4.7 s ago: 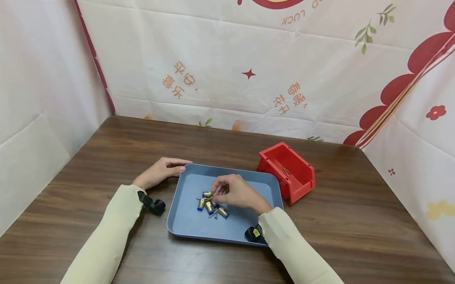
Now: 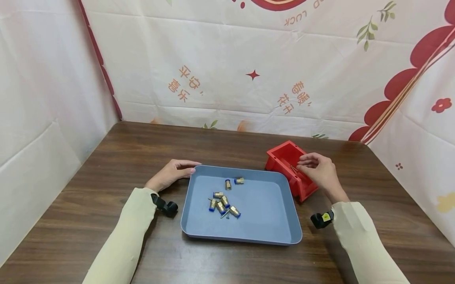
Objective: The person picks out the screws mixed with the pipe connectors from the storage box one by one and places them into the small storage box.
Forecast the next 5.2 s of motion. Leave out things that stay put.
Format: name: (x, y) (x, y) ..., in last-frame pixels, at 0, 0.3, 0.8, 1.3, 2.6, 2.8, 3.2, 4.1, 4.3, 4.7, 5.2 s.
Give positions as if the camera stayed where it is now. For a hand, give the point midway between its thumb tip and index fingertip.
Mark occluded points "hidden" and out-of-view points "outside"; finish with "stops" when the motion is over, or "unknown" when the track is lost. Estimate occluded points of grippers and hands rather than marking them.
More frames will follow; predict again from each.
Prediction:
thin metal screw: (228, 216) (228, 216) (228, 216) (228, 216) (228, 216) hidden hidden hidden hidden (227, 201) (228, 197)
thin metal screw: (225, 214) (225, 214) (225, 214) (225, 214) (225, 214) (225, 214) (226, 207) (229, 200) hidden hidden hidden
right hand: (307, 163) (306, 161) (299, 154) (276, 158) (231, 200) (228, 205) (229, 201) (233, 198) (234, 198) (235, 196) (237, 192)

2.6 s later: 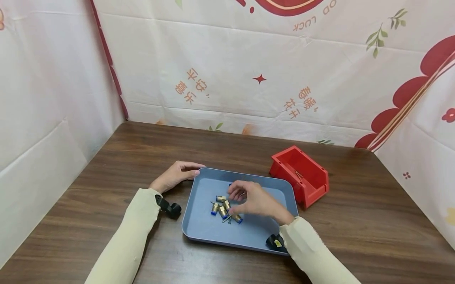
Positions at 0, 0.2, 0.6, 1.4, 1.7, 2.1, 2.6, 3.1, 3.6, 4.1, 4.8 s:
thin metal screw: (230, 221) hidden hidden hidden hidden (231, 204) (232, 200) (234, 195) (246, 183) (269, 172) (292, 167)
thin metal screw: (226, 219) (226, 219) (229, 210) (233, 204) hidden hidden hidden (235, 201) stops
right hand: (235, 203) (232, 208) (233, 205) (237, 202) (238, 202) (239, 200) (241, 196) (242, 192) (256, 181) (280, 170) (304, 164)

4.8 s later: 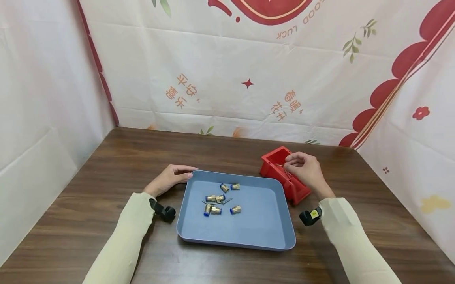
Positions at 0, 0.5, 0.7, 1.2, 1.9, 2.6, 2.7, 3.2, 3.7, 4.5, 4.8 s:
thin metal screw: (281, 166) (285, 167) (286, 168) (288, 173) hidden hidden hidden hidden hidden hidden hidden
right hand: (292, 163) (296, 164) (296, 165) (295, 166) (293, 164) (273, 161) (269, 163) (253, 172) (245, 179) (236, 194) (235, 195)

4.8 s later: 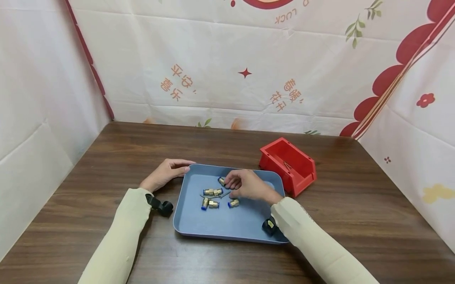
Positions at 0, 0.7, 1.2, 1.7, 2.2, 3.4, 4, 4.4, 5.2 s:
thin metal screw: (225, 195) (221, 194) (223, 192) (235, 177) (253, 168) (284, 159) (287, 165) hidden hidden
right hand: (234, 190) (231, 191) (233, 187) (246, 175) (263, 166) (296, 157) (296, 157) (293, 155) (268, 153)

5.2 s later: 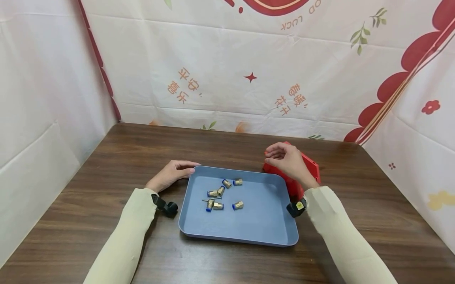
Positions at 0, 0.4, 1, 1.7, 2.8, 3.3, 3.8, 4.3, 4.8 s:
thin metal screw: (215, 199) (215, 199) (215, 199) (215, 199) (222, 191) (236, 175) (264, 161) (287, 158) (292, 160)
right hand: (273, 156) (259, 163) (235, 178) (226, 194) (233, 188) (247, 174) (276, 160) (300, 157) (305, 159)

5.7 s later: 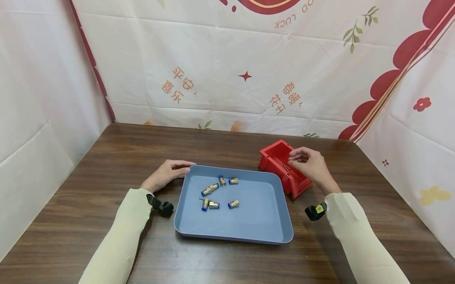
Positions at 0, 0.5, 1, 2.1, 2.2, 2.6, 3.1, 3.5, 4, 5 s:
thin metal screw: (203, 200) (203, 200) (203, 200) (203, 200) (203, 200) (203, 200) (205, 197) (211, 197) (214, 191) (242, 164)
right hand: (297, 159) (285, 157) (265, 157) (222, 184) (220, 187) (216, 195) (216, 195) (218, 193) (223, 188) (254, 162)

